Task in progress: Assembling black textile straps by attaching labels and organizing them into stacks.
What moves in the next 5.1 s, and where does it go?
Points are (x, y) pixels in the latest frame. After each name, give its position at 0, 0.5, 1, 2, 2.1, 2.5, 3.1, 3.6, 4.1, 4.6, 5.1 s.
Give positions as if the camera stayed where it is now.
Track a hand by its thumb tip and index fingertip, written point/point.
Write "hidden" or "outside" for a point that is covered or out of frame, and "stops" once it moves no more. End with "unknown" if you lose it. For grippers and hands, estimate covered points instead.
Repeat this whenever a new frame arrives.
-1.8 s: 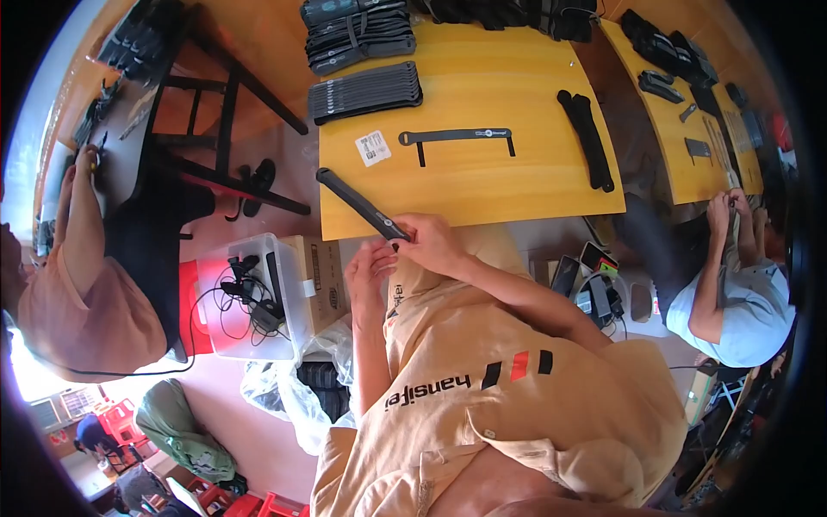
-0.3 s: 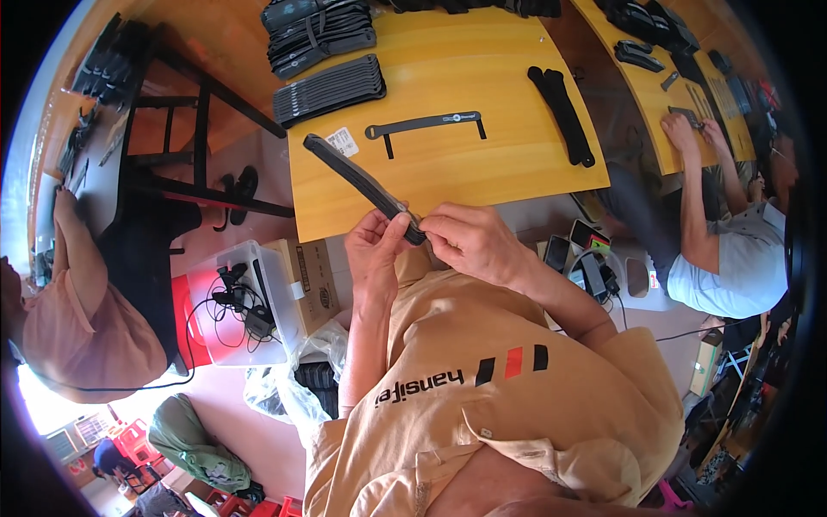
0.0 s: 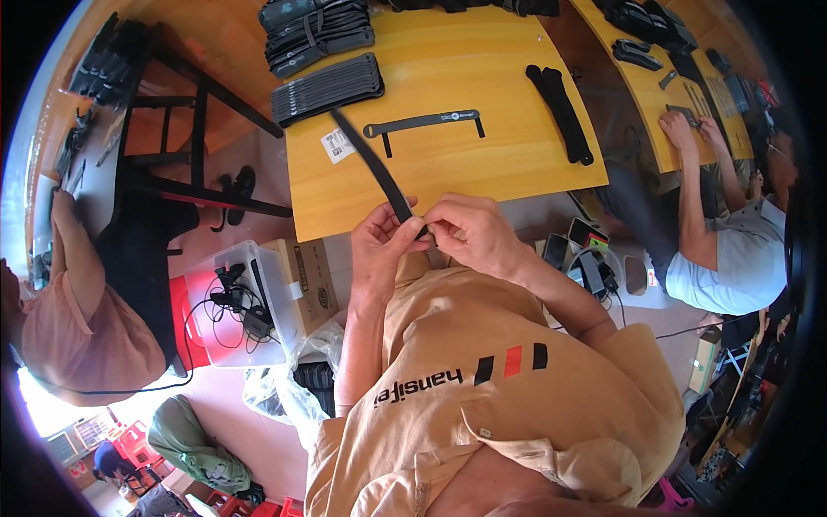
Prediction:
bundle of black straps: (381, 173) (373, 174) (379, 181) (441, 248) (433, 235) (331, 209) (331, 196) (327, 190) stops
black strap with white logo: hidden hidden (385, 184) (509, 128) (510, 106) (592, 17) (545, 130) (445, 176) (423, 140) stops
left hand: (418, 217)/(414, 199) (421, 234)/(414, 205) (431, 244)/(426, 217) (419, 309)/(429, 283) (406, 301)/(414, 274) (353, 240)/(353, 229) (353, 206)/(320, 193) (407, 197)/(406, 194) (369, 146)/(369, 147) stops
right hand: (440, 228)/(433, 223) (436, 231)/(436, 231) (454, 215)/(449, 208) (548, 69)/(540, 68) (555, 45)/(545, 42) (597, 14)/(590, 7) (562, 125)/(553, 111) (507, 152)/(505, 144) (491, 130)/(482, 125) stops

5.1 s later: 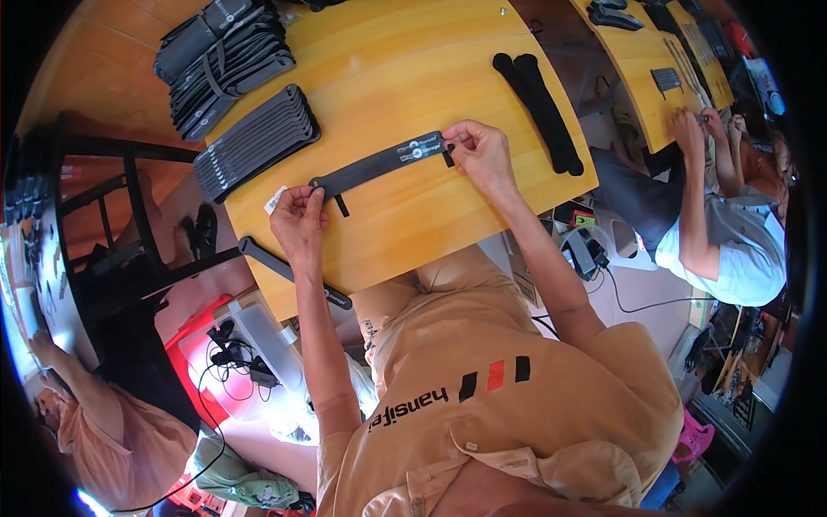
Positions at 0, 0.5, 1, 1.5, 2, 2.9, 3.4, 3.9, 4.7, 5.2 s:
bundle of black straps: (287, 271) (287, 271) (287, 271) (287, 271) (287, 271) (287, 271) (287, 271) (287, 271) (295, 279) (295, 298)
left hand: (318, 189)/(315, 191) (318, 186)/(314, 190) (317, 184)/(314, 190) (318, 186)/(315, 192) (317, 183)/(315, 190) (314, 183)/(307, 190) (396, 199)/(364, 161) (389, 195)/(355, 159) (304, 320)/(307, 308) (337, 297)/(350, 285)
right hand: (450, 145)/(446, 138) (449, 142)/(451, 134) (449, 140)/(452, 134) (449, 139)/(452, 134) (449, 138)/(451, 135) (449, 138)/(449, 135) (422, 181)/(418, 151) (416, 187)/(414, 149) (342, 296)/(340, 275) (401, 301)/(391, 294)

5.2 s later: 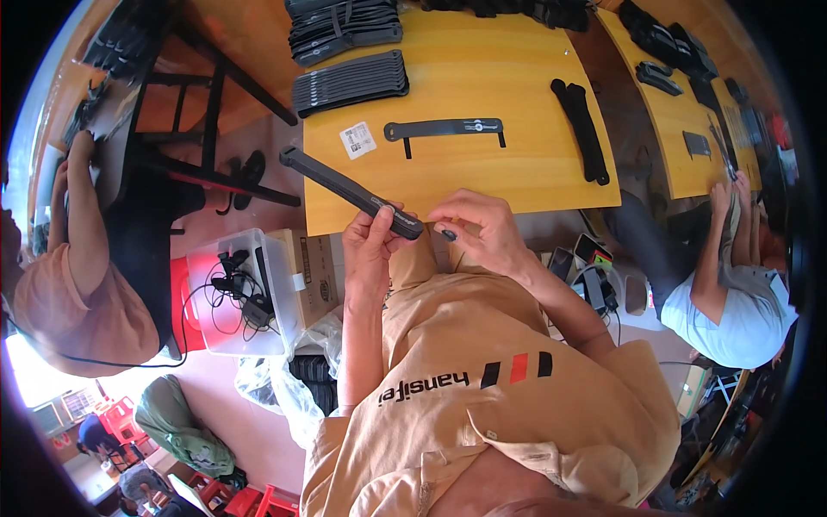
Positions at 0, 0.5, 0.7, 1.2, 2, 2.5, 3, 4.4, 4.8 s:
bundle of black straps: (350, 191) (370, 184) (372, 186) (383, 175) (400, 192) (446, 227) (353, 238) (358, 187) (358, 187)
black strap with white logo: hidden hidden hidden hidden (405, 193) (475, 185) (589, 30) (452, 171) (442, 143)
left hand: (385, 208)/(398, 205) (418, 222)/(416, 205) (425, 223)/(419, 207) (434, 227)/(426, 205) (423, 226)/(433, 222) (436, 262)/(447, 252) (361, 269)/(380, 262) (402, 178)/(403, 183) (388, 145)/(390, 144)
right hand: (442, 225)/(436, 213) (447, 237)/(440, 230) (449, 237)/(445, 234) (448, 229)/(447, 225) (451, 238)/(438, 226) (508, 133)/(498, 130) (628, 46)/(623, 33) (513, 161)/(507, 158) (504, 146)/(500, 137)

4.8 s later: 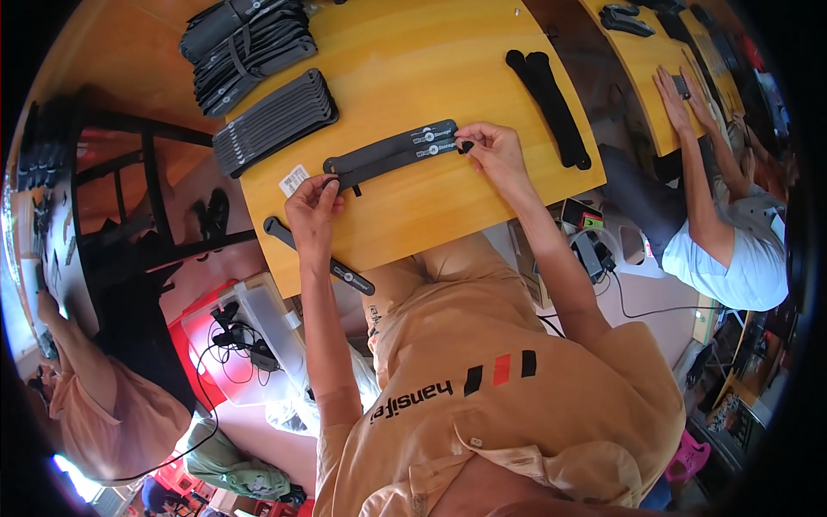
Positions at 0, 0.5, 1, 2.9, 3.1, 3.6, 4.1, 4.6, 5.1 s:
left hand: (333, 181)/(335, 177) (331, 174)/(329, 176) (330, 174)/(328, 176) (332, 169)/(326, 173) (329, 169)/(321, 172) (339, 180)/(313, 158) (388, 192)/(346, 154) (277, 288)/(282, 276) (356, 278)/(366, 271)
right hand: (463, 145)/(457, 136) (461, 137)/(458, 130) (457, 136)/(459, 131) (457, 130)/(459, 129) (457, 128)/(457, 127) (462, 143)/(459, 131) (430, 173)/(437, 130) (368, 290)/(362, 254) (395, 292)/(384, 279)

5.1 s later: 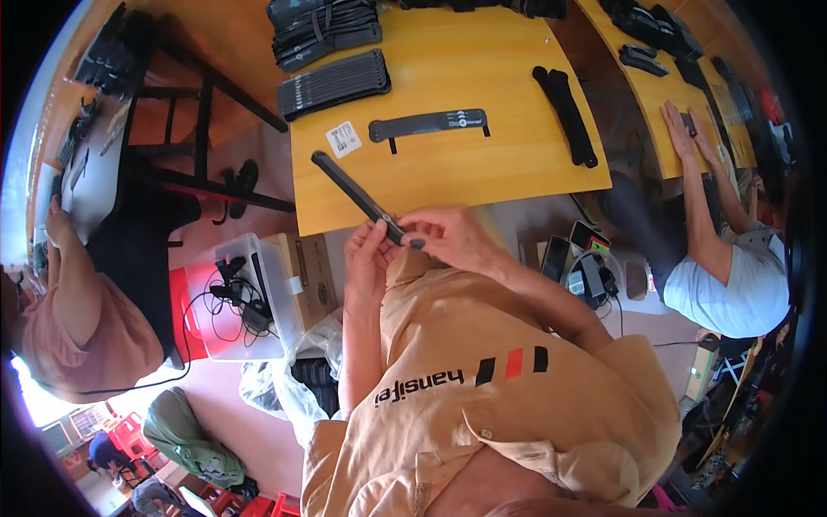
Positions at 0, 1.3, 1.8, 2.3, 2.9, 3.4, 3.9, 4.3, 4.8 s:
bundle of black straps: (360, 198) (377, 176) (378, 172) (374, 171) (377, 172) (392, 176) (391, 175) (401, 213) (430, 197)
left hand: (378, 222)/(388, 219) (421, 223)/(413, 203) (419, 216)/(411, 198) (419, 216)/(408, 198) (422, 215)/(413, 196) (423, 220)/(419, 200) (428, 232)/(422, 199) (421, 242)/(407, 251) (418, 244)/(422, 257)
right hand: (412, 238)/(405, 223) (446, 218)/(438, 216) (449, 228)/(445, 222) (447, 231)/(443, 223) (448, 231)/(443, 222) (445, 226)/(448, 222) (442, 229)/(439, 226) (439, 239)/(438, 234) (435, 242)/(434, 242)

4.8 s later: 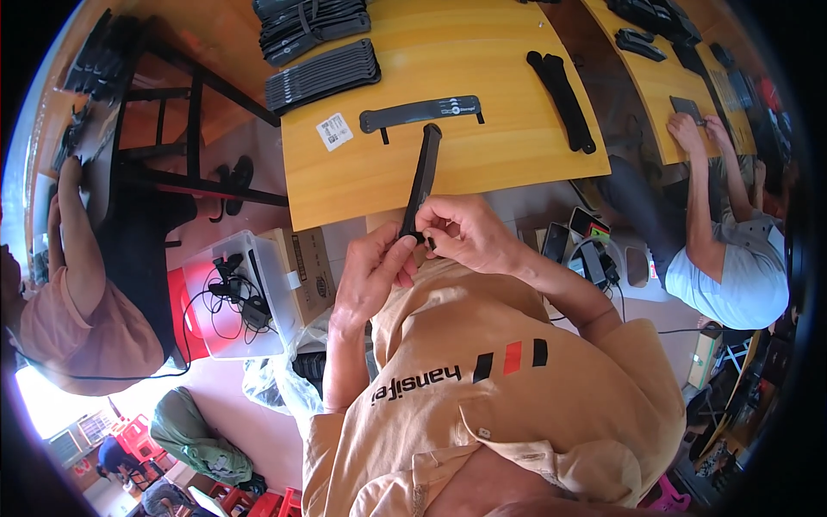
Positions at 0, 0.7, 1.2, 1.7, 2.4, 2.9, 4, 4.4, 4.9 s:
bundle of black straps: (421, 187) (414, 176) (430, 174) (405, 184) (314, 231) (331, 182) stops
black strap with white logo: hidden hidden (433, 170) (407, 184) (611, 43) (588, 101) (432, 161) (423, 135) (422, 127)
left hand: (410, 236)/(414, 249) (419, 233)/(419, 244) (414, 244)/(430, 232) (413, 229)/(426, 210) (326, 262)/(339, 256) (355, 195)/(336, 188) (387, 173)/(387, 175) (368, 145)/(369, 145) (363, 136)/(361, 139)
right hand: (427, 234)/(426, 234) (436, 231)/(436, 225) (455, 219)/(455, 233) (426, 244)/(446, 231) (618, 35)/(608, 52) (622, 116)/(599, 108) (497, 149)/(492, 146) (492, 129)/(480, 121) (482, 121)/(481, 115)

